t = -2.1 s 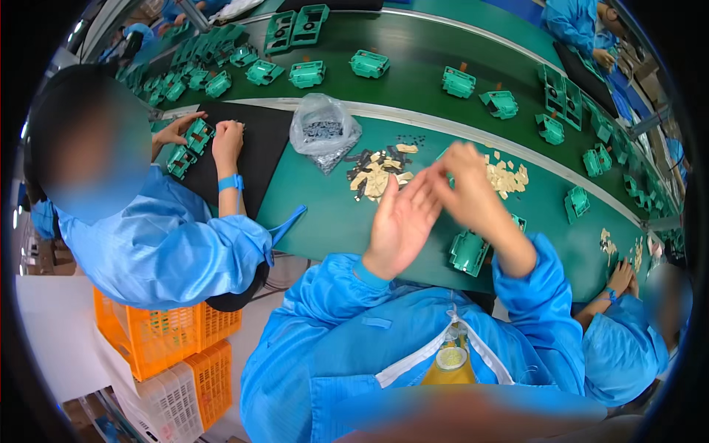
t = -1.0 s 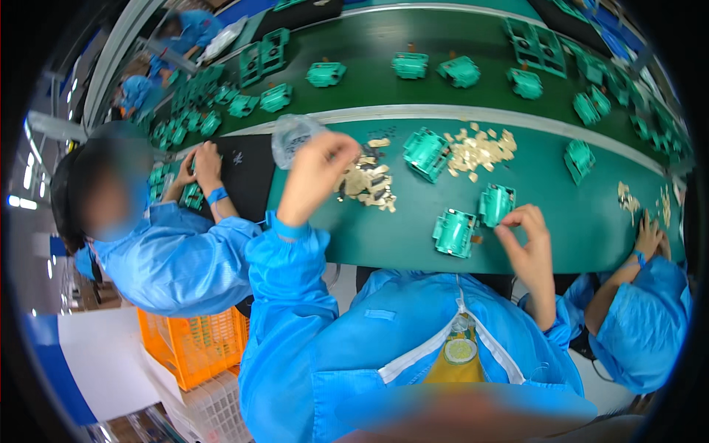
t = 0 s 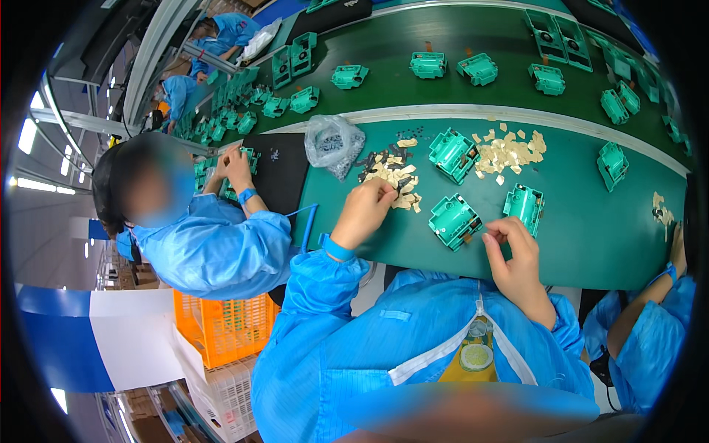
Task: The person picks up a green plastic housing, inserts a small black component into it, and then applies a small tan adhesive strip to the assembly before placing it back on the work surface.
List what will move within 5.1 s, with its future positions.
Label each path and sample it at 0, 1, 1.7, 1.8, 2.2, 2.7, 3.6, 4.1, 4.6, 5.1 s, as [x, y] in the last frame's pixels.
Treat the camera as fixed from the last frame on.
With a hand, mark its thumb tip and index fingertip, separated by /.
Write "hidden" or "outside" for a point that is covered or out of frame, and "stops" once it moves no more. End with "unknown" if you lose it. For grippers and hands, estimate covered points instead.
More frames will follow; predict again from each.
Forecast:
small black adhesive strip: hidden [527, 141] [539, 144] [539, 145] [552, 142] [547, 145] [551, 152] [552, 154] stops
left hand: [394, 195]/[388, 191] [521, 139]/[517, 133] [533, 148]/[535, 140] [533, 150]/[535, 143] [521, 145]/[519, 138] [541, 152]/[538, 145] [546, 157]/[546, 152] [546, 157]/[549, 150] stops
right hand: [486, 237]/[488, 227] [534, 144]/[525, 141] [542, 148]/[540, 145] [543, 149]/[540, 146] [561, 143]/[557, 142] [551, 151]/[550, 148] [556, 154]/[555, 148] [556, 161]/[553, 151] [561, 167]/[557, 154] [562, 163]/[559, 155]

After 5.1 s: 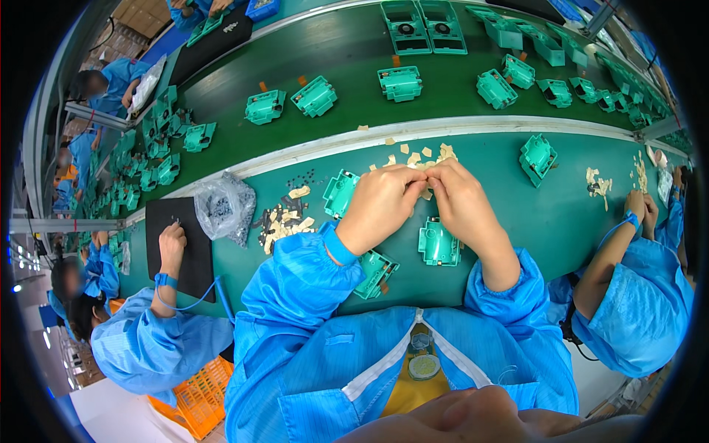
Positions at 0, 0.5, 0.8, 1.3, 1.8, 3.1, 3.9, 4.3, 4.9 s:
green plastic housing: [439, 243] [439, 243] [439, 243] [439, 243] [432, 242] [444, 266] [446, 265] [447, 265] [438, 270]
small black adhesive strip: [428, 178] [424, 165] [420, 163] [473, 148] [470, 240] [474, 276] stops
left hand: [420, 185]/[422, 176] [415, 176]/[417, 167] [414, 175]/[412, 170] [428, 231]/[428, 200] [427, 274]/[426, 225] [446, 285]/[457, 250] [450, 282]/[460, 247] stops
right hand: [437, 184]/[430, 177] [444, 171]/[436, 160] [435, 161]/[438, 164] [486, 142]/[475, 146] [477, 238]/[476, 242] [465, 284]/[471, 283] [467, 280]/[476, 278] [470, 278]/[480, 277] [473, 280]/[484, 278]

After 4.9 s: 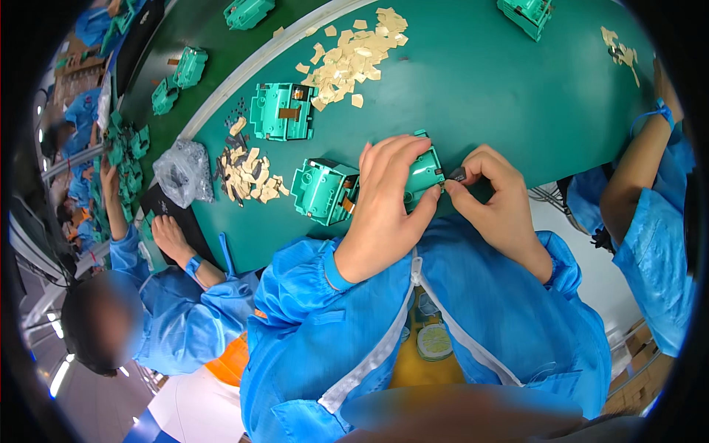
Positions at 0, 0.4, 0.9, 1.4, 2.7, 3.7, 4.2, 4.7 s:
green plastic housing: [422, 169] [424, 172] [422, 181] [419, 182] [441, 172] stops
small black adhesive strip: [456, 175] [459, 178] [456, 179] [452, 187] [451, 202] stops
left hand: [428, 192]/[428, 144] [429, 191]/[431, 144] [436, 208]/[428, 149] [431, 212]/[420, 151] [441, 209]/[435, 153] [431, 211]/[433, 150] stops
right hand: [454, 186]/[469, 183] [454, 188]/[471, 184] [459, 187]/[462, 184] [453, 196]/[453, 188] [448, 206]/[466, 194] [456, 204]/[469, 204] [455, 202]/[465, 204] [453, 202]/[468, 198]

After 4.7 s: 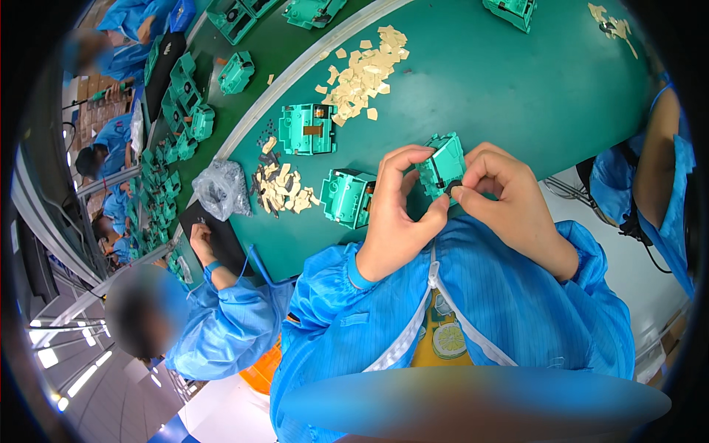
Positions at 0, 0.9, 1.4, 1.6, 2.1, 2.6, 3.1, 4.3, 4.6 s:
green plastic housing: [442, 168] [398, 175] [252, 52] [251, 59] [210, 98] stops
left hand: [437, 202]/[427, 150] [448, 203]/[420, 151] [357, 216]/[327, 194] [335, 218]/[311, 204] [300, 199]/[292, 195] [250, 114]/[248, 111] [259, 90]/[255, 94] [286, 183]/[281, 181] [285, 189]/[280, 185]
right hand: [456, 192]/[469, 186] [443, 192]/[448, 143] [269, 26]/[293, 14] [264, 41]/[284, 32] [372, 117]/[372, 108] [377, 100]/[379, 98] [375, 106]/[376, 103] [384, 100]/[381, 93] [383, 99]/[381, 93]

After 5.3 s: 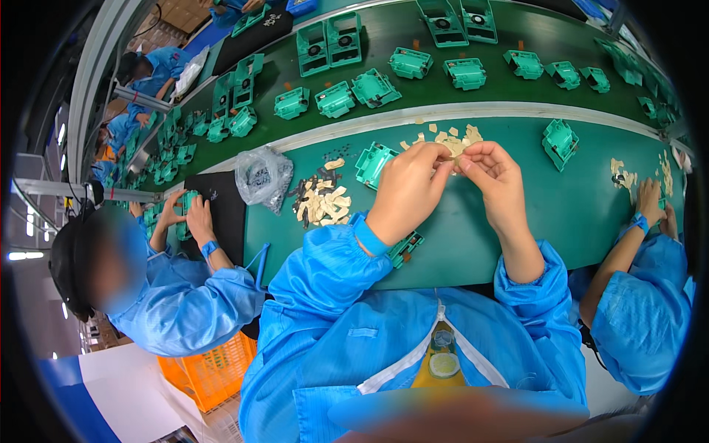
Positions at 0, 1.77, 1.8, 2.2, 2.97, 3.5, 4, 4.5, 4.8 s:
small black adhesive strip: [455, 162] [467, 159] [468, 159] [465, 165] [467, 160] [469, 162] stops
left hand: [450, 165]/[443, 152] [462, 166]/[460, 158] [462, 165]/[460, 158] [460, 168]/[458, 162] [462, 167]/[461, 160] [467, 165]/[465, 158] [471, 166]/[469, 158] [472, 169]/[469, 151] [462, 174]/[465, 158]
right hand: [464, 161]/[463, 152] [477, 161]/[481, 156] [478, 161]/[482, 157] [471, 169]/[472, 166] [476, 169]/[476, 166] [477, 167]/[478, 161] [480, 169]/[479, 163] [491, 147]/[494, 138] [485, 148]/[482, 174]

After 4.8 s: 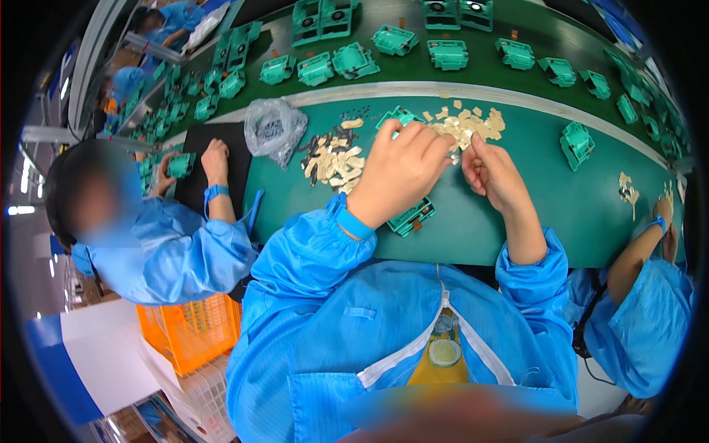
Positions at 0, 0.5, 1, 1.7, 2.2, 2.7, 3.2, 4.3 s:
green plastic housing: [410, 215] [399, 205] [413, 206] [419, 215] [420, 215] [417, 214] [414, 218] [405, 225]
small black adhesive strip: [455, 150] [451, 193] [445, 231] [454, 230] [451, 231] [449, 230] [444, 231] [418, 236]
left hand: [442, 158]/[446, 141] [393, 237]/[396, 185] [419, 245]/[411, 184] [424, 239]/[431, 196] [418, 234]/[430, 203] [419, 235]/[428, 204] [421, 242]/[426, 201] [406, 257]/[410, 206]
right hand: [473, 134]/[467, 162] [481, 150]/[478, 156] [450, 229]/[453, 231] [444, 235]/[450, 234] [441, 237]/[447, 237] [438, 236]/[445, 236] [438, 235]/[445, 234] [420, 241]/[424, 243]

